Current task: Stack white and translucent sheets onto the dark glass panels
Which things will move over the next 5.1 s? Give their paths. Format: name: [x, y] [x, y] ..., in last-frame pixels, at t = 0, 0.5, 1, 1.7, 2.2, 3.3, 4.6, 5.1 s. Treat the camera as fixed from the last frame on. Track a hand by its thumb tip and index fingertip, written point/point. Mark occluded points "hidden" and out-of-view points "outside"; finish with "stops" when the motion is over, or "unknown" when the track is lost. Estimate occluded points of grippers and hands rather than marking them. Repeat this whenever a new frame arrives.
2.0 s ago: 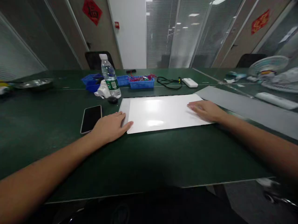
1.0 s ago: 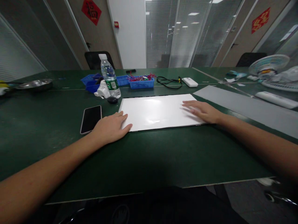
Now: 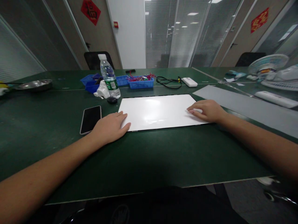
translucent sheet: [249, 107] [251, 106] [233, 105] [205, 103] [182, 110] [170, 113] [164, 113] [163, 112]
right hand: [159, 113]/[156, 112] [180, 100]/[188, 94] unknown

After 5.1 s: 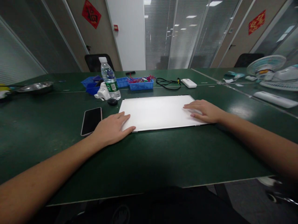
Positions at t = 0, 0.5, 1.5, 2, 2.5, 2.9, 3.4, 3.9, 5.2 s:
right hand: [159, 116]/[151, 109] [161, 126]/[150, 115] [160, 125]/[150, 116] [161, 127]/[150, 116] [160, 127]/[149, 116] [160, 127]/[149, 116] [159, 126]/[149, 116] [160, 126]/[150, 116] [164, 103]/[167, 99]

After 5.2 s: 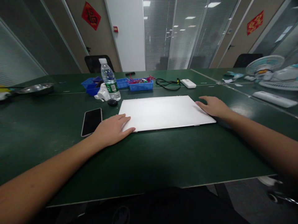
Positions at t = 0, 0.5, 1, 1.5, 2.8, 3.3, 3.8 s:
dark glass panel: hidden hidden [166, 127] [174, 122] [166, 123] [169, 127] [160, 128]
translucent sheet: [161, 113] [161, 113] [161, 111] [167, 108] [160, 110] [162, 112] [162, 112]
left hand: [102, 128]/[98, 118] [102, 128]/[98, 118] [102, 129]/[98, 116] [101, 128]/[99, 116] [95, 127]/[98, 127] [103, 133]/[104, 135] [108, 132]/[109, 135]
right hand: [163, 103]/[166, 100] [162, 102]/[161, 103] [177, 93]/[168, 95] [197, 82]/[169, 90] [165, 103]/[161, 104] [170, 102]/[169, 103] [154, 126]/[147, 110]

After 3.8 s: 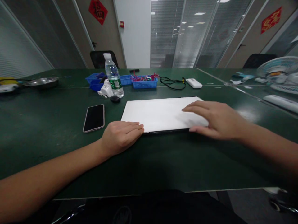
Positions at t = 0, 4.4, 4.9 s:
left hand: [111, 132]/[111, 134] [99, 122]/[100, 117] [100, 123]/[100, 117]

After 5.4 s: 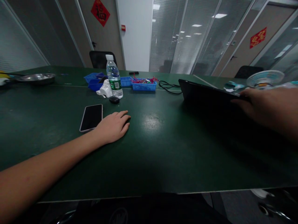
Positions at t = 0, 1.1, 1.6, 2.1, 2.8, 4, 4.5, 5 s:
dark glass panel: hidden [230, 106] hidden hidden [156, 122] stops
left hand: [98, 123]/[98, 118] [98, 124]/[99, 118] [98, 124]/[99, 118] [90, 111]/[93, 114] [100, 125]/[101, 116] [95, 119]/[95, 111] stops

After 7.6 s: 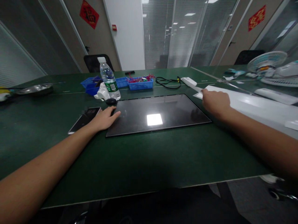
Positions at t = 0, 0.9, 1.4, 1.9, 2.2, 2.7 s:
translucent sheet: [198, 89] [160, 115] [158, 114] [159, 114] [155, 114] [157, 116]
right hand: [174, 96]/[172, 94] [137, 135]/[125, 125] [142, 123]/[138, 119] [143, 119]/[138, 110] [144, 123]/[138, 112] [149, 109]/[149, 105]

